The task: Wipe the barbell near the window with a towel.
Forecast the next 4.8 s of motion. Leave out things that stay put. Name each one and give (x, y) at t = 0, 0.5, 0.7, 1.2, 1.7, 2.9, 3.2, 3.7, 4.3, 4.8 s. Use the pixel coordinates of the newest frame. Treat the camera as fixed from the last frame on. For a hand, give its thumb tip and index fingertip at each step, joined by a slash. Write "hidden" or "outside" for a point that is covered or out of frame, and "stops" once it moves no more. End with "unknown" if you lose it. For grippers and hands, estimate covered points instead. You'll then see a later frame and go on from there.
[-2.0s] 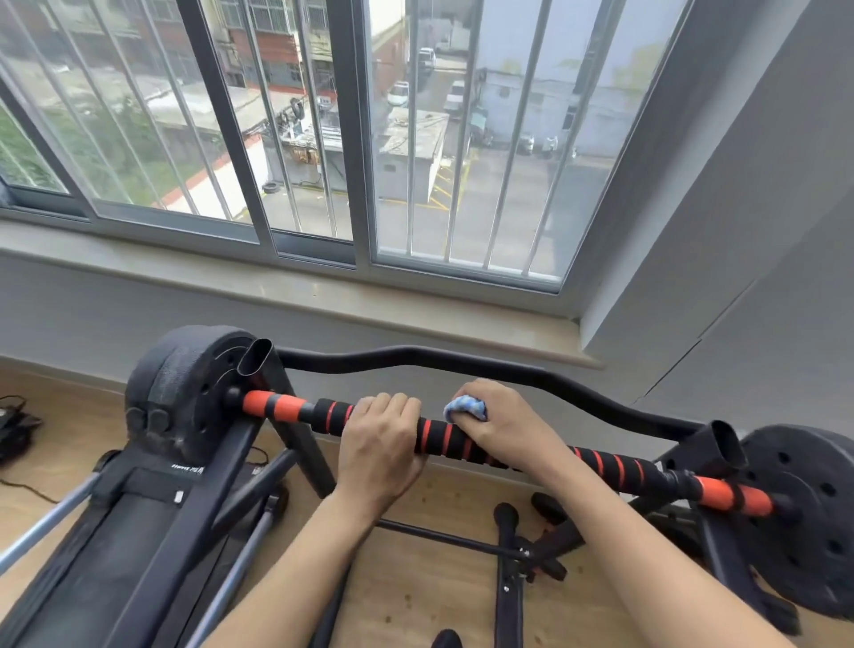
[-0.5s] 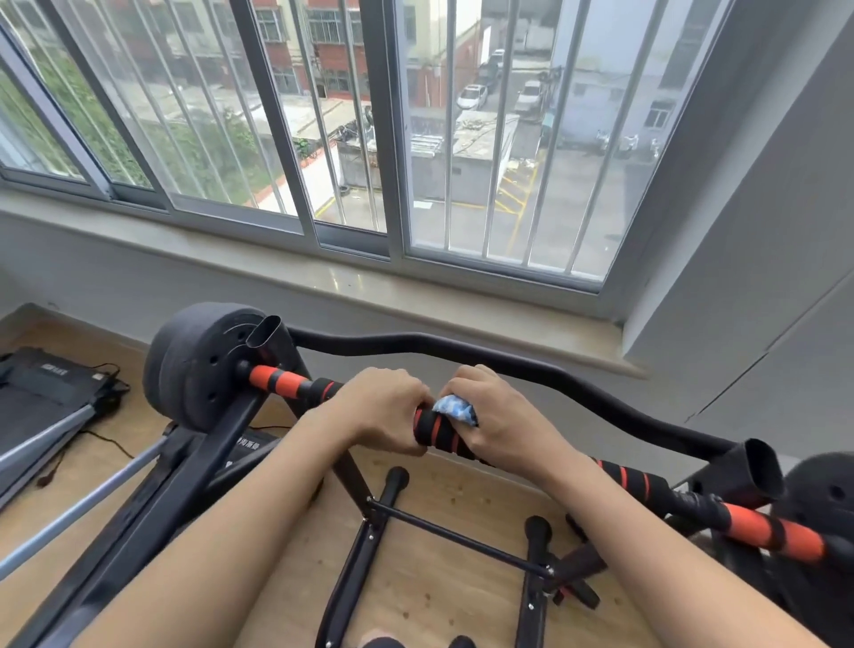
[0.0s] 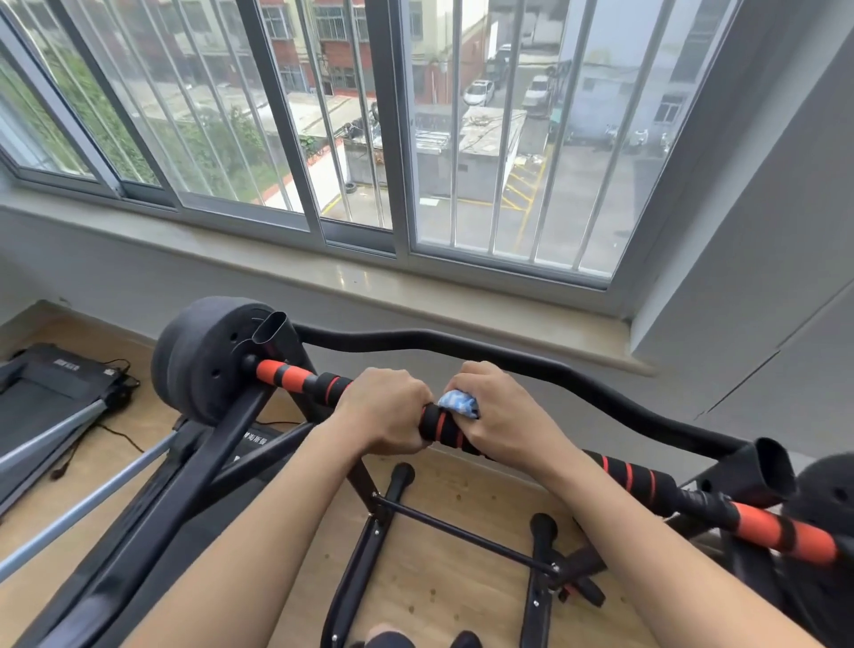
blue and white towel: (458, 402) (459, 400) (460, 400) (456, 404) (457, 408) (474, 410) (479, 419) (475, 419) (472, 419) (477, 426)
left hand: (427, 422)/(412, 415) (414, 410)/(407, 411) (420, 418)/(408, 413) (417, 424)/(406, 416) (416, 437)/(413, 424) (437, 426)/(424, 422) (440, 454)/(435, 439) (435, 420)/(432, 424) (449, 438)/(431, 431) (468, 455)/(441, 431)
right hand: (451, 408)/(447, 405) (447, 403)/(447, 406) (451, 406)/(447, 409) (447, 407)/(443, 410) (445, 412)/(440, 403) (466, 413)/(467, 416) (476, 419)/(466, 416) (466, 422)/(460, 416) (459, 424)/(456, 414) (469, 431)/(466, 418)

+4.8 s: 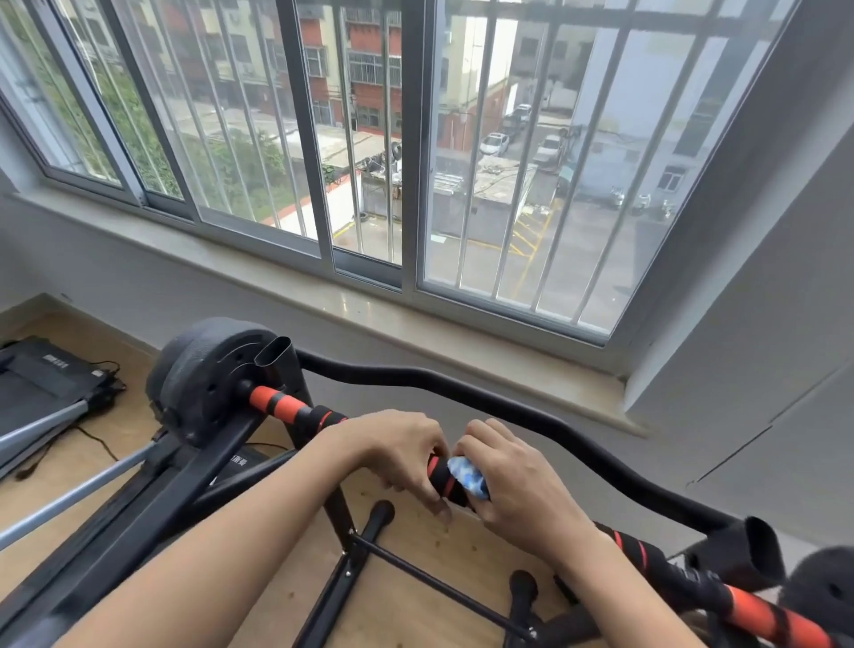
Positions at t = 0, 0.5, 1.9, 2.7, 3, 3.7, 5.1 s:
blue and white towel: (468, 476) (463, 485) (494, 482) stops
left hand: (456, 505)/(430, 476) (440, 476)/(421, 471) (448, 488)/(441, 476) (443, 474)/(437, 474) (453, 497)/(438, 477) (456, 496)/(446, 479) (472, 507)/(436, 474)
right hand: (459, 480)/(458, 466) (452, 486)/(449, 476) (485, 485)/(477, 465) (489, 486)/(473, 471) (487, 485)/(469, 472) (486, 484)/(477, 470) (488, 491)/(477, 474)

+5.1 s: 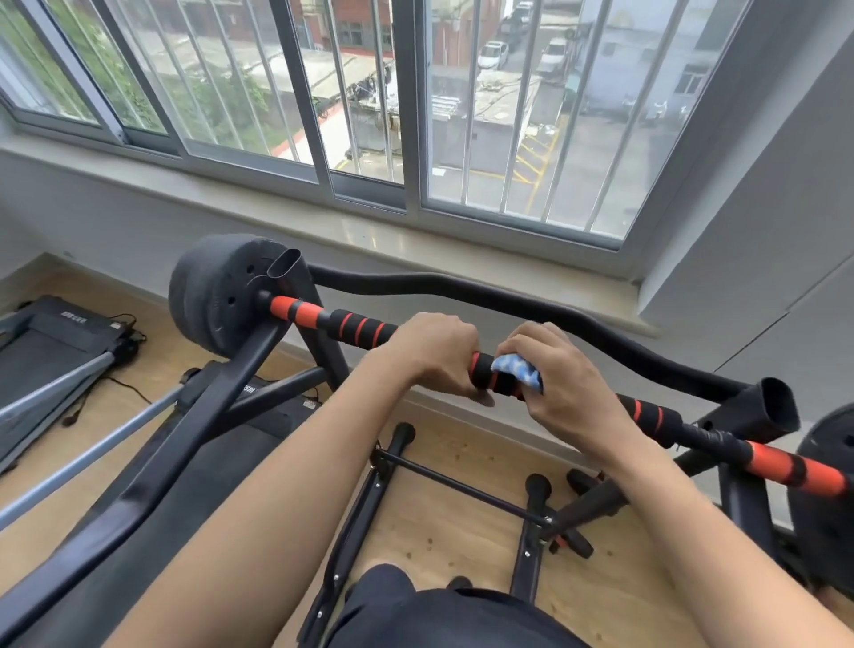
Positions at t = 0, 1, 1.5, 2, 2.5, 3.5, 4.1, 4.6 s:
blue and white towel: (516, 370) (516, 351) (516, 366) (540, 361) (544, 372) (541, 364) (544, 368) (540, 371)
left hand: (494, 393)/(458, 367) (471, 374)/(457, 362) (479, 392)/(459, 376) (490, 368)/(485, 372) (501, 390)/(491, 376) (511, 408)/(495, 372) (505, 396)/(499, 376) (499, 395)/(487, 383)
right hand: (510, 374)/(499, 359) (508, 353)/(499, 351) (505, 370)/(494, 362) (531, 362)/(524, 360) (534, 373)/(524, 363) (534, 363)/(523, 362) (538, 373)/(525, 359) (534, 375)/(522, 361)

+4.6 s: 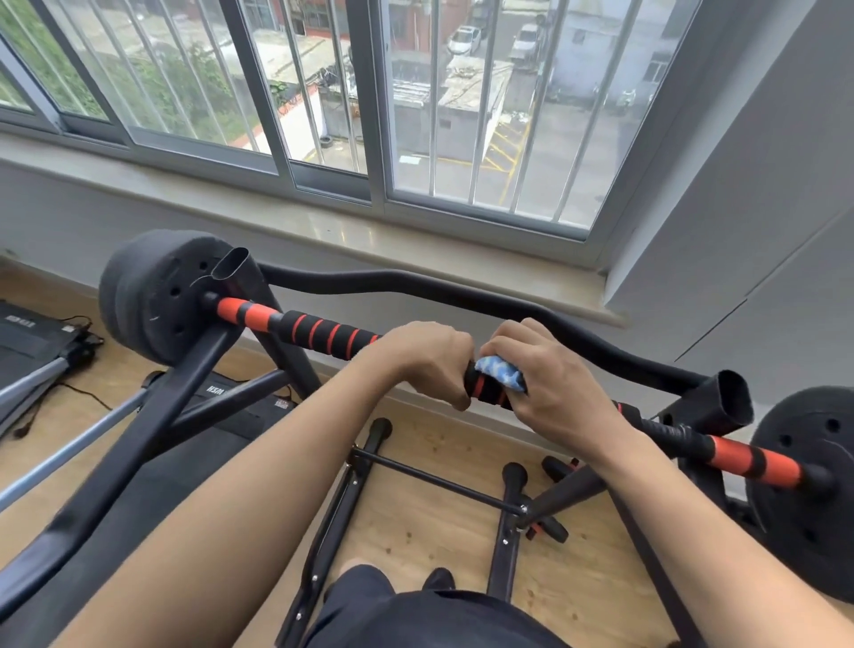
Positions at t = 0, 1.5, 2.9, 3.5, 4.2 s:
blue and white towel: (500, 371) (523, 378) (511, 394) (512, 396) (509, 407)
black and orange barbell: (454, 375) (455, 378) (447, 395) (448, 399) (434, 412)
left hand: (462, 395)/(449, 383) (473, 381)/(468, 385) (453, 398)/(447, 395) (447, 406)/(444, 405) (442, 408)/(440, 419)
right hand: (495, 376)/(483, 361) (502, 385)/(520, 385) (499, 398)/(516, 403) (499, 398)/(513, 403) (499, 409)/(514, 413)

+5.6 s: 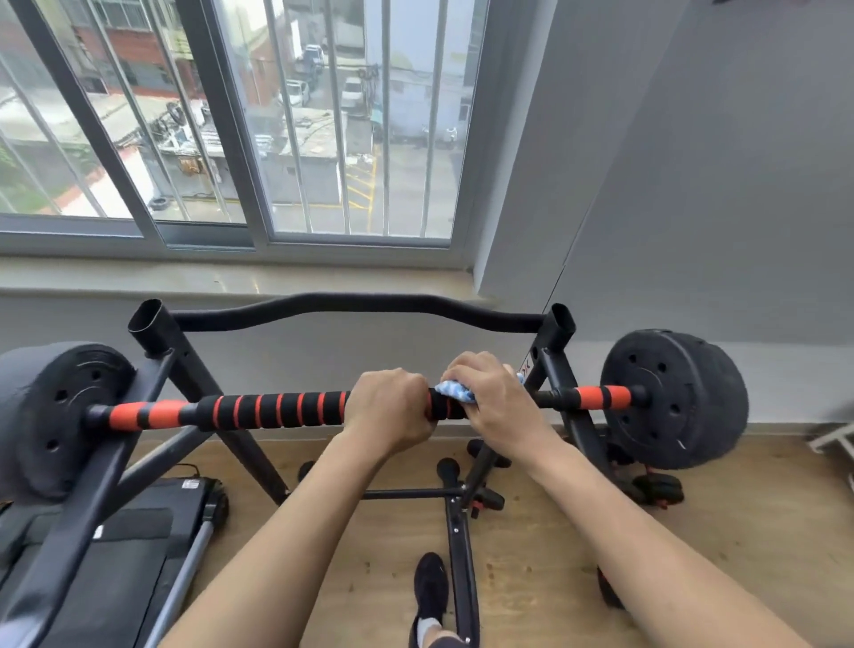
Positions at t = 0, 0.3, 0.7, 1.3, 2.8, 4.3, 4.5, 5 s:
blue and white towel: (456, 391) (451, 386) (455, 392) (452, 376) (451, 373) (473, 367) (470, 369) (471, 377)
black and orange barbell: (387, 405) (389, 405) (391, 403) (390, 397) (389, 382) (388, 395) (391, 394) (398, 400)
left hand: (432, 401)/(416, 401) (426, 405)/(414, 405) (430, 407)/(418, 401) (413, 394)/(408, 402) (429, 394)/(419, 386) (435, 410)/(427, 390) (427, 395)/(419, 392) (443, 418)/(434, 397)
right hand: (458, 390)/(446, 389) (459, 384)/(446, 377) (469, 388)/(450, 387) (455, 377)/(446, 373) (455, 365)/(447, 364) (460, 378)/(470, 377) (461, 378)/(468, 378) (464, 385)/(472, 385)

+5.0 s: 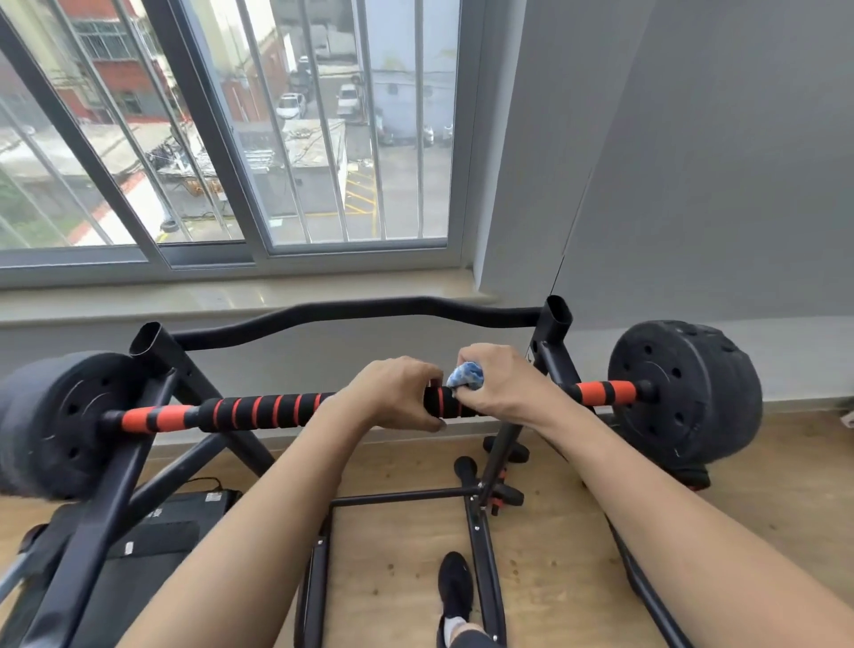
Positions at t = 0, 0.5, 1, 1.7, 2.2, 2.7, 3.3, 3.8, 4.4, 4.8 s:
blue and white towel: (466, 377) (461, 382) (464, 383) (485, 388) (493, 395) (493, 389) (492, 385) (489, 385) (487, 377) (509, 338)
black and orange barbell: (395, 405) (396, 410) (398, 413) (402, 428) (409, 423) (422, 417) (416, 413) (412, 406) (410, 395) (412, 391)
left hand: (442, 420)/(431, 400) (411, 406)/(416, 412) (439, 415)/(430, 409) (445, 436)/(443, 432) (462, 428)/(445, 420) (461, 413)/(451, 416) (462, 408)/(456, 408) (479, 422)/(463, 407) (464, 406)/(452, 395) (469, 395)/(459, 385)
right hand: (459, 385)/(467, 384) (455, 388)/(464, 385) (458, 396)/(466, 394) (472, 390)/(484, 400) (486, 397)/(477, 397) (492, 388)/(481, 391) (490, 384)/(478, 390) (490, 383)/(472, 384) (488, 373)/(471, 374) (509, 341)/(495, 343)

